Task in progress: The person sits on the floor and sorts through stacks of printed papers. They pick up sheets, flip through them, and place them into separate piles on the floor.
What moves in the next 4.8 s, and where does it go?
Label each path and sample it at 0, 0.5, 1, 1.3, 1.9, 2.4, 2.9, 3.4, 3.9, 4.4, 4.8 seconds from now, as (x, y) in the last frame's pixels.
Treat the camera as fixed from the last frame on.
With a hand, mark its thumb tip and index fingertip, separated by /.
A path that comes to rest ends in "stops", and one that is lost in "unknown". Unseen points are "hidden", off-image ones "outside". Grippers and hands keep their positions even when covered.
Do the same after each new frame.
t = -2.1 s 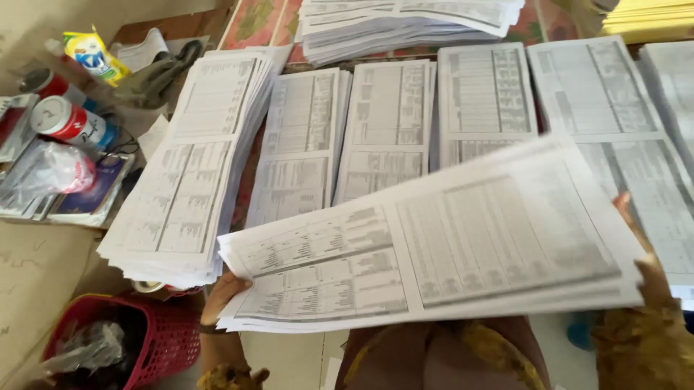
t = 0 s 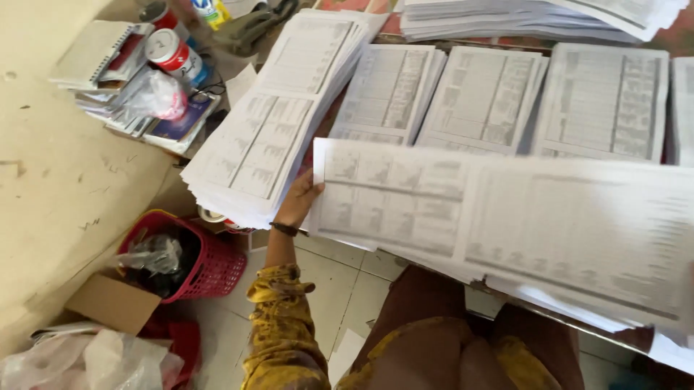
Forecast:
set of long printed sheets: (488, 217) (491, 219) (418, 142) (262, 80) (278, 102) (282, 95) stops
set of long printed sheets: outside outside outside outside outside outside outside outside outside (692, 164) (515, 157)
left hand: (327, 186)/(330, 166) (326, 193)/(334, 184) (255, 202)/(256, 194) (202, 179)/(199, 167) (218, 180)/(219, 182) (369, 170)/(357, 157) outside outside (528, 276)/(531, 275) (422, 273)/(424, 236) (437, 242)/(435, 229)

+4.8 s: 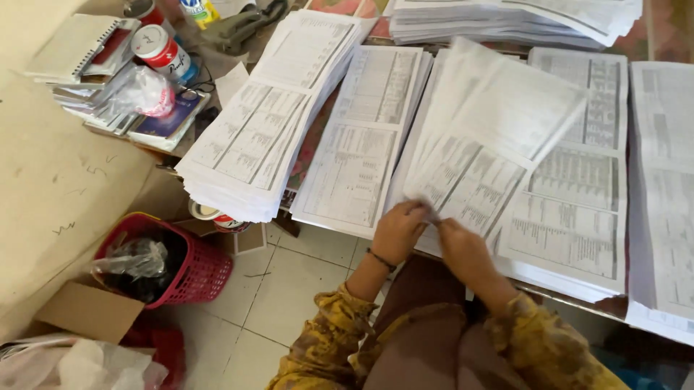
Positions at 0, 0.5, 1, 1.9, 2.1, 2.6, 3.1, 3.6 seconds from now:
set of long printed sheets: (493, 146) (539, 144) (483, 91) (412, 157) (409, 162) (457, 245) (491, 186) (475, 198)
left hand: (425, 222)/(423, 210) (332, 198)/(333, 192) (418, 233)/(429, 227) (372, 255)/(384, 246) (355, 259)/(361, 255) (301, 248)/(311, 233) (307, 172)/(308, 151) (320, 177)/(321, 169)
right hand: (441, 235)/(440, 226) (610, 144)/(623, 135) (471, 124)/(465, 121) (389, 280)/(371, 249) (449, 252)/(444, 226) outside/(637, 233) outside (643, 248)/(651, 234)

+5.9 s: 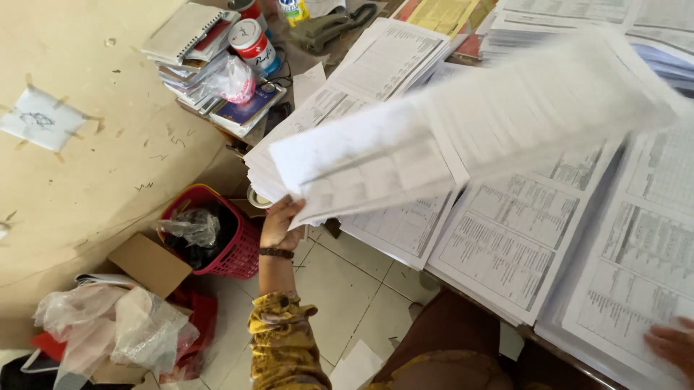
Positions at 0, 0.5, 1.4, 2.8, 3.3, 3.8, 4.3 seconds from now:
set of long printed sheets: (466, 135) (348, 99) stops
set of long printed sheets: outside outside outside outside outside outside (679, 240)
left hand: (304, 202)/(305, 191) (304, 181)/(286, 177) (357, 176)/(358, 173) (633, 377)/(651, 320) (584, 326)/(605, 304) (448, 291)/(456, 258) (446, 288)/(454, 259)
right hand: (689, 295)/(677, 290) (682, 340)/(670, 333) outside outside (621, 345)/(618, 334) outside (685, 321)/(688, 309)

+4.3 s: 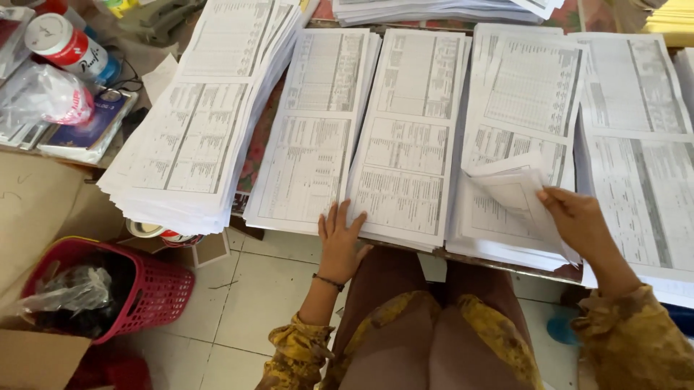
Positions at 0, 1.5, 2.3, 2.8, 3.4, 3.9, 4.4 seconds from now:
set of long printed sheets: (520, 135) (461, 110) (329, 151) (326, 160) (392, 224) (459, 148) (440, 167)
left hand: (367, 244)/(365, 215) (287, 208)/(285, 200) (284, 265)/(275, 262) (307, 259)/(291, 240) (224, 289)/(231, 270) (246, 167)/(243, 147) (279, 161)/(279, 153)
right hand: (541, 198)/(541, 188) (503, 111)/(509, 92) (323, 247)/(312, 243) (325, 255)/(310, 235) (587, 157)/(551, 174) (668, 179)/(668, 149) (587, 195)/(596, 185)

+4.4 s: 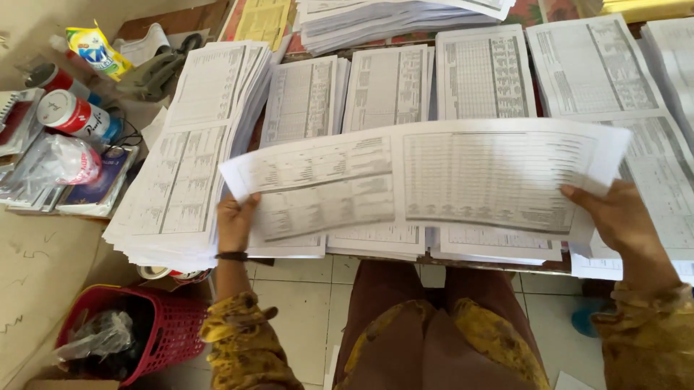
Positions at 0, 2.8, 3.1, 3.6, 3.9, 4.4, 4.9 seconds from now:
set of long printed sheets: (418, 179) (309, 118) (183, 119) (189, 134) (193, 143) (199, 135) (199, 135)
left hand: (259, 195)/(260, 188) (155, 248)/(152, 240) (133, 234)/(122, 225) (152, 232)/(134, 231) (107, 246)/(109, 236) (356, 204)/(360, 182) (607, 288)/(620, 243)
right hand: (563, 188)/(574, 176) (532, 209)/(521, 198) (535, 205)/(527, 203) (537, 206)/(529, 204) (522, 216)/(521, 213) outside outside

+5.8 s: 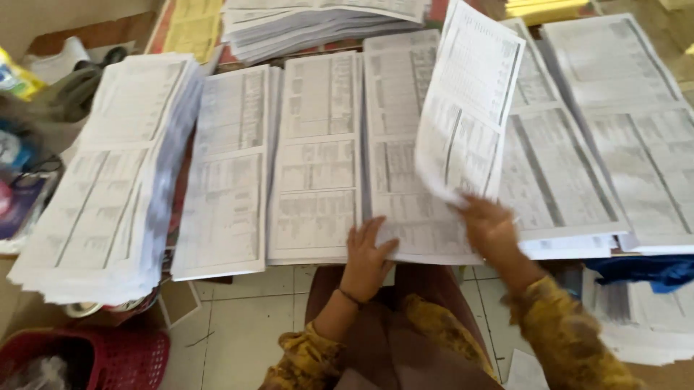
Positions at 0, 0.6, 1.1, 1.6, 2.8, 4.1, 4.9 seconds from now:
set of long printed sheets: (468, 114) (420, 102) (334, 152) (366, 92) (247, 203) (340, 186) (342, 224)
left hand: (393, 260)/(395, 244) (317, 275)/(299, 237) (292, 268)/(246, 229) (203, 236)/(198, 223) (238, 317)/(233, 292) (159, 253)/(155, 238) (199, 250)/(195, 255)
right hand: (477, 217)/(456, 203) (449, 166)/(403, 140) (336, 226)/(336, 225) (365, 84)/(387, 102) (247, 334)/(218, 307) (490, 193)/(491, 174) (456, 201)/(461, 187)

